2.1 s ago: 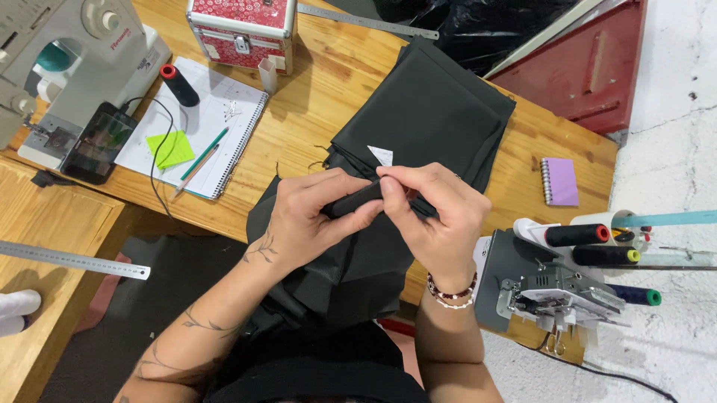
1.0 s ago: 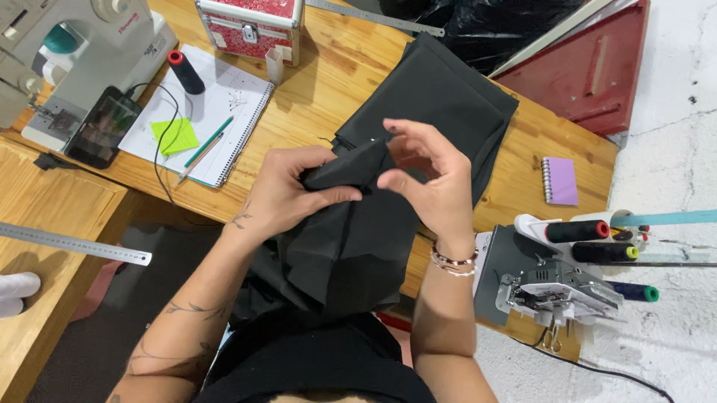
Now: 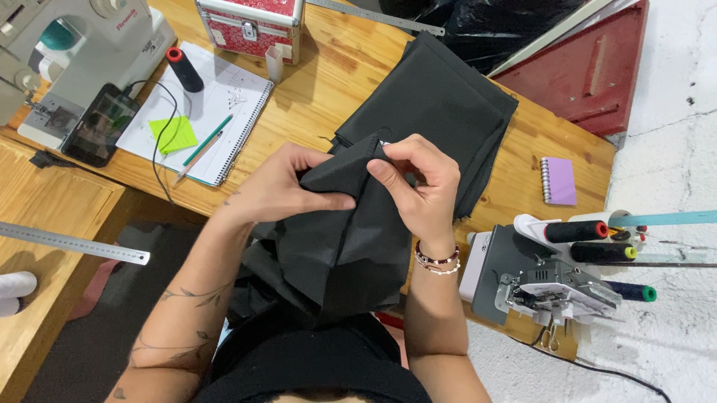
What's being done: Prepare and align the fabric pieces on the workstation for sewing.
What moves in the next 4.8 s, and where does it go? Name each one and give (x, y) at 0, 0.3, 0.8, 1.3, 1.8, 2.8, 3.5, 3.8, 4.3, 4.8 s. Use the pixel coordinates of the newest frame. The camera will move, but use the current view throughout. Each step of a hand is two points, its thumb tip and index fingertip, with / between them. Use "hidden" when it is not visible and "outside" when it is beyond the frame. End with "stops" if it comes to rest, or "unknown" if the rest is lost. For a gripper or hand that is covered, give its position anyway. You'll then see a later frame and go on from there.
black fabric piece: (336, 235) (336, 238) (333, 245) (326, 247) (333, 246) (342, 248) (352, 249) (352, 248) (358, 249) (359, 249)
left hand: (348, 206)/(359, 178) (347, 202)/(352, 182) (310, 240)/(339, 219) (280, 206)/(310, 201) (324, 259)/(356, 244) (337, 252)/(363, 239) (351, 241)/(365, 233) (348, 248)/(369, 235) (362, 241)/(375, 235) (350, 259)/(374, 237)
right hand: (370, 155)/(378, 153) (369, 187)/(379, 172) (397, 237)/(386, 238) (393, 237)/(388, 250) (400, 247)/(396, 259) (348, 298)/(365, 309) (373, 300)/(365, 301) (354, 298)/(367, 301) (388, 283)/(372, 286) (380, 300)/(377, 300)

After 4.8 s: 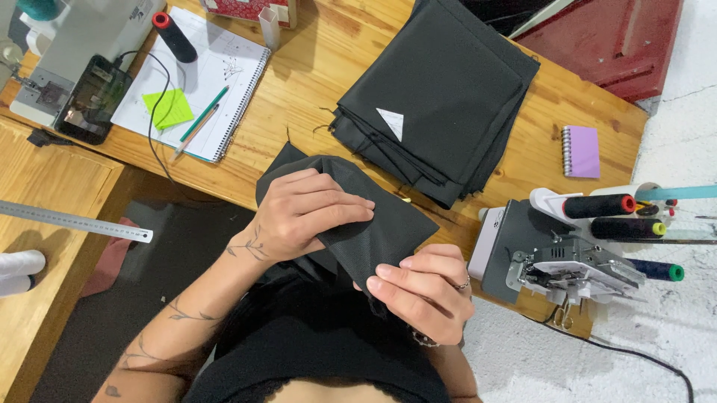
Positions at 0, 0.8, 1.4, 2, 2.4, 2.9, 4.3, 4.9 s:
black fabric piece: (352, 226) (350, 231) (347, 234) (339, 240) (339, 215) (289, 191) (247, 150) (261, 149)
small sewing pin: hidden hidden hidden hidden hidden hidden (243, 67) (249, 81)
left hand: (340, 237)/(370, 212) (341, 242)/(375, 221) (348, 218)/(366, 228) (365, 226)/(371, 223) (342, 247)/(350, 231) (280, 203)/(281, 197) (245, 131)/(241, 131) (251, 128)/(246, 126)
right hand: (376, 282)/(372, 281) (366, 290)/(381, 292) (357, 291)/(375, 292) (392, 183)/(405, 187) (439, 89)/(437, 96) (273, 86)/(275, 81) (247, 76)/(243, 66) (252, 32)/(258, 29)

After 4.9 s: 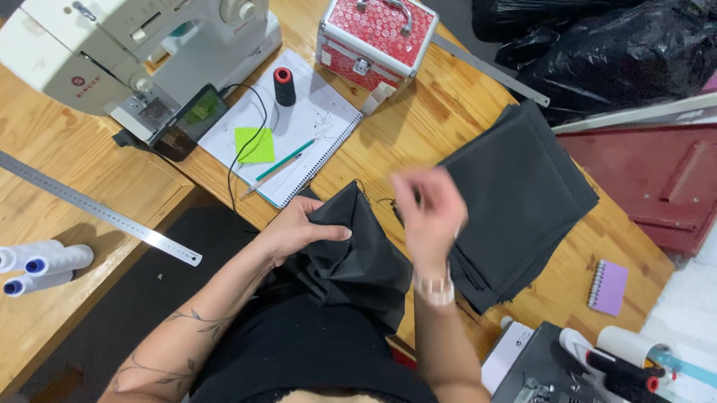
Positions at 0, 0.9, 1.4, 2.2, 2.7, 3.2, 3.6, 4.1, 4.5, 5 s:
black fabric piece: (353, 260) (351, 267) (353, 273) (352, 269) (361, 269) (361, 271) (365, 270) (377, 277) (385, 291) (378, 307)
small sewing pin: (341, 157) (372, 250) (373, 253) (374, 247) (385, 253) (382, 258) (383, 256) (383, 254) (393, 261) (386, 255)
left hand: (351, 239)/(344, 231) (365, 252)/(361, 243) (363, 256)/(360, 244) (367, 242)/(374, 224) (369, 243)/(368, 248) (371, 248)/(372, 252) (376, 249)/(376, 254) (377, 254)/(378, 240) (390, 256)/(392, 239) (380, 261)/(378, 231)
right hand: (393, 175)/(401, 177) (379, 251)/(384, 252) (378, 253)/(383, 252) (372, 251)/(375, 252) (390, 252)/(392, 248) (384, 256)/(389, 252) (405, 263)/(415, 238) (429, 249)/(418, 250) (448, 264)/(435, 264) (408, 296)/(414, 285)

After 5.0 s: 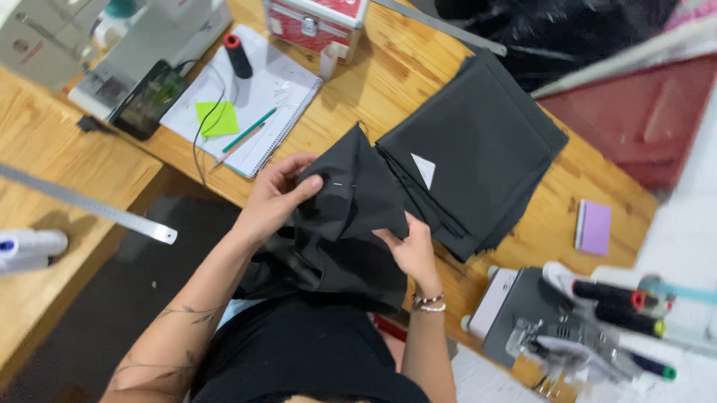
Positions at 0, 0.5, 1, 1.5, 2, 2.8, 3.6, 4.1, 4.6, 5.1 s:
black fabric piece: (336, 229) (314, 243) (194, 330) outside outside outside outside stops
three white thread cones: (28, 249) (28, 249) (28, 249) (28, 249) (28, 249) (28, 249) (47, 209) (101, 141) (100, 138) (100, 134)
small sewing pin: (343, 185) (288, 218) hidden hidden hidden hidden hidden hidden hidden hidden
left hand: (329, 180)/(327, 155) (277, 298)/(272, 253) outside outside outside outside (29, 239)/(20, 183) (92, 158)/(73, 111) (76, 143)/(53, 103) (56, 144)/(20, 106)
right hand: (376, 231)/(379, 219) (320, 244)/(327, 214) outside outside outside outside (36, 235)/(42, 191) (80, 148)/(101, 128) (79, 144)/(96, 124) (82, 152)/(100, 126)

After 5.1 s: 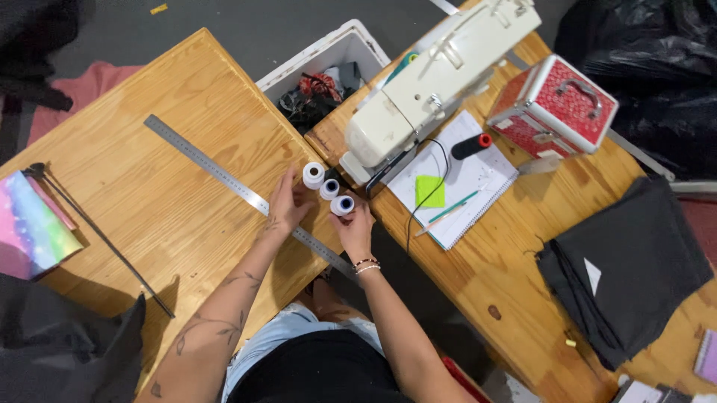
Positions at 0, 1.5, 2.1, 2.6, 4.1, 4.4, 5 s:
black fabric piece: (627, 266) (627, 266) (627, 266) (627, 266) (668, 312) (709, 351) (694, 385)
three white thread cones: (328, 190) (296, 178) stops
white paper triangle: (592, 274) (592, 274) (624, 312) (634, 326) hidden outside outside
left hand: (313, 204)/(295, 165) (545, 334)/(553, 331) (568, 364)/(571, 358) (598, 316)/(618, 307) (660, 307)/(657, 304) (714, 381)/(711, 377) outside
right hand: (330, 214)/(348, 194) (595, 315)/(600, 313) (616, 324)/(615, 322) (616, 329)/(638, 316) (675, 386)/(681, 384) (685, 350)/outside (690, 383)/outside

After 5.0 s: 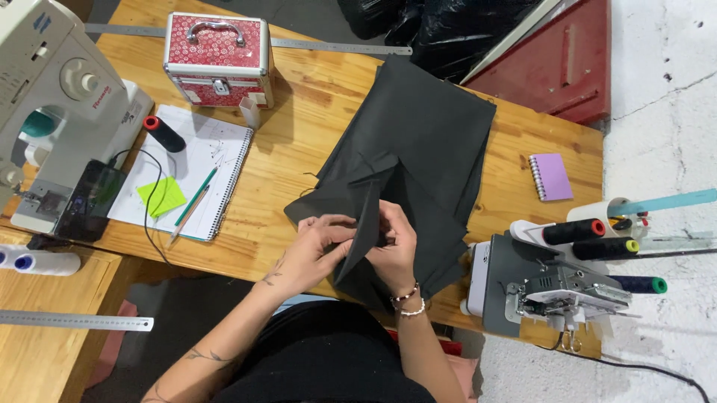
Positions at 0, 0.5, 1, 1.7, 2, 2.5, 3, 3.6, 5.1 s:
black fabric piece: (379, 229) (378, 220) (379, 224) (371, 227) (369, 229) (367, 232) (363, 228) (354, 231) (360, 248)
left hand: (359, 244)/(372, 240) (354, 219)/(363, 231) (321, 202)/(321, 201) (313, 213)/(316, 201) (322, 220)/(326, 211) (327, 235)/(334, 223) (309, 173)/(331, 171) (327, 144)/(328, 148) (387, 190)/(379, 199)
right hand: (345, 233)/(369, 202) (352, 228)/(370, 213) (380, 215)/(386, 211) (360, 225)/(360, 206) (382, 209)/(371, 216) (384, 208)/(370, 207) (341, 254)/(351, 268) (383, 264)/(377, 274) (391, 238)/(381, 251)

